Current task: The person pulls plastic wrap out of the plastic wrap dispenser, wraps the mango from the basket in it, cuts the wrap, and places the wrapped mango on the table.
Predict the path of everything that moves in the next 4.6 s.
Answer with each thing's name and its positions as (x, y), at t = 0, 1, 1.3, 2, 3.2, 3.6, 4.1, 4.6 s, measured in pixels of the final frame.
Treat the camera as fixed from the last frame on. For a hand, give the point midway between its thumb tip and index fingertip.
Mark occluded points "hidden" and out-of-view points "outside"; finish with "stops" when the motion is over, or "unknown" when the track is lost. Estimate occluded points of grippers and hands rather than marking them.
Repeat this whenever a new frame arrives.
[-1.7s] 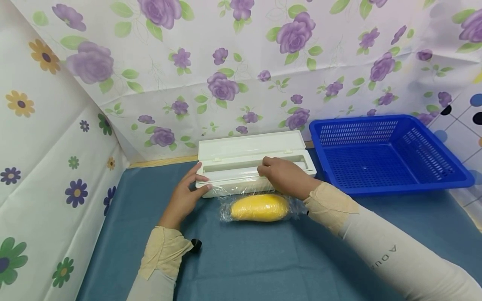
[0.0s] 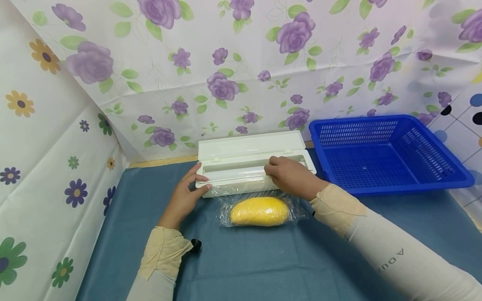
right hand: (266, 175) (267, 175) (268, 174) (269, 174) (273, 174) (275, 173) (278, 173) (280, 173)

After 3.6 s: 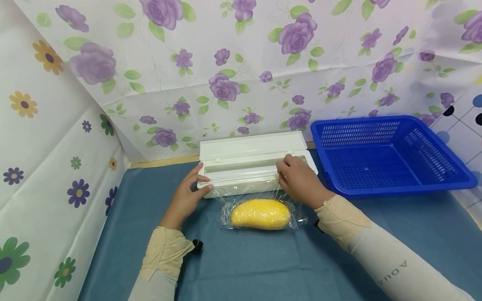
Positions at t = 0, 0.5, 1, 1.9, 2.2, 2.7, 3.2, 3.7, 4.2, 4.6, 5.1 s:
right hand: (277, 174) (279, 174) (281, 174) (284, 173) (286, 173) (290, 173) (292, 173) (294, 173) stops

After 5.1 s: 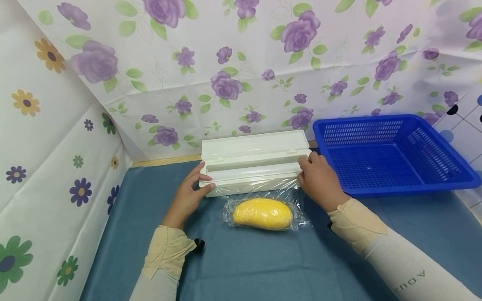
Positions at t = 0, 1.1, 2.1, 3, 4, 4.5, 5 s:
right hand: (300, 172) (304, 168) (303, 167) (303, 167) (266, 203) (259, 223) (260, 214)

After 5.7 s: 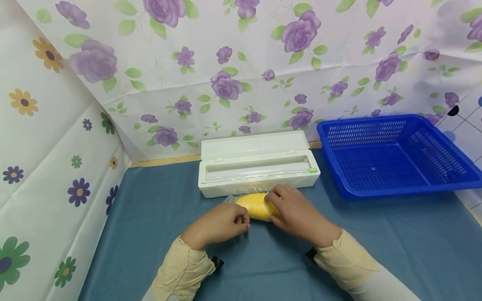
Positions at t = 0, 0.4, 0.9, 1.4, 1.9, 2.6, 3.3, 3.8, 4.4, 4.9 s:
yellow mango: (259, 207) (258, 203) (259, 199) (259, 199) (261, 205) (263, 218) (263, 221) (260, 216) (262, 211) (262, 206)
clear plastic wrap sheet: (258, 198) (257, 196) (259, 195) (259, 195) (261, 202) (263, 217) (263, 220) (260, 215) (262, 211) (262, 206)
left hand: (245, 225) (248, 222) (253, 202) (250, 199) (253, 205) (256, 215) (259, 218) (256, 209) (260, 202) (255, 203)
right hand: (264, 208) (264, 202) (264, 195) (262, 199) (264, 201) (261, 207) (260, 208) (259, 212) (255, 204) (260, 202)

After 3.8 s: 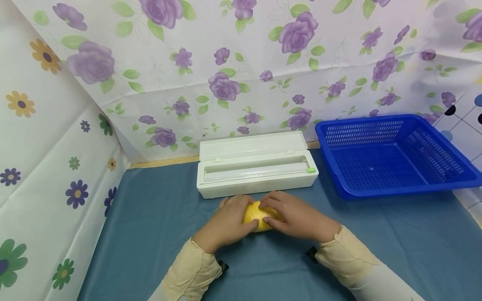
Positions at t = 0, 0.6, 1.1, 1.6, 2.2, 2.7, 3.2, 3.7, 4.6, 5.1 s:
yellow mango: (259, 217) (260, 212) (261, 207) (261, 207) (259, 209) (257, 211) (261, 213) (267, 208) (275, 209) (270, 205)
clear plastic wrap sheet: (259, 216) (260, 211) (261, 207) (261, 207) (259, 209) (257, 211) (261, 213) (267, 208) (275, 209) (270, 205)
left hand: (254, 210) (259, 202) (253, 203) (251, 204) (256, 208) (256, 209) (260, 209) (263, 206) (270, 207) (264, 204)
right hand: (257, 213) (254, 205) (259, 202) (265, 198) (265, 199) (260, 204) (254, 197) (269, 185) (279, 185) (273, 177)

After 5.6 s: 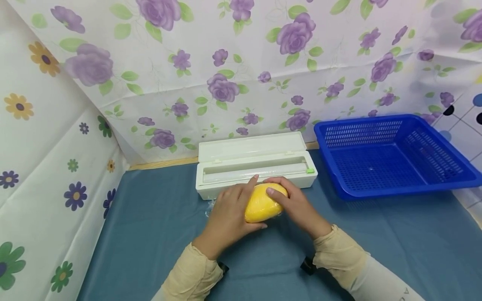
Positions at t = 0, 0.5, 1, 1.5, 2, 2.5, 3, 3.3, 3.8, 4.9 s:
yellow mango: (264, 202) (260, 196) (256, 199) (255, 203) (254, 208) (253, 208) (255, 203) (256, 204) (258, 205) (261, 216)
clear plastic wrap sheet: (264, 202) (260, 196) (256, 199) (255, 203) (254, 208) (253, 208) (255, 203) (256, 204) (258, 205) (261, 216)
left hand: (259, 200) (245, 183) (235, 180) (232, 182) (229, 187) (229, 187) (231, 180) (249, 191) (252, 205) (254, 214)
right hand: (262, 184) (268, 179) (266, 182) (264, 185) (267, 187) (266, 188) (267, 182) (266, 183) (263, 184) (258, 210)

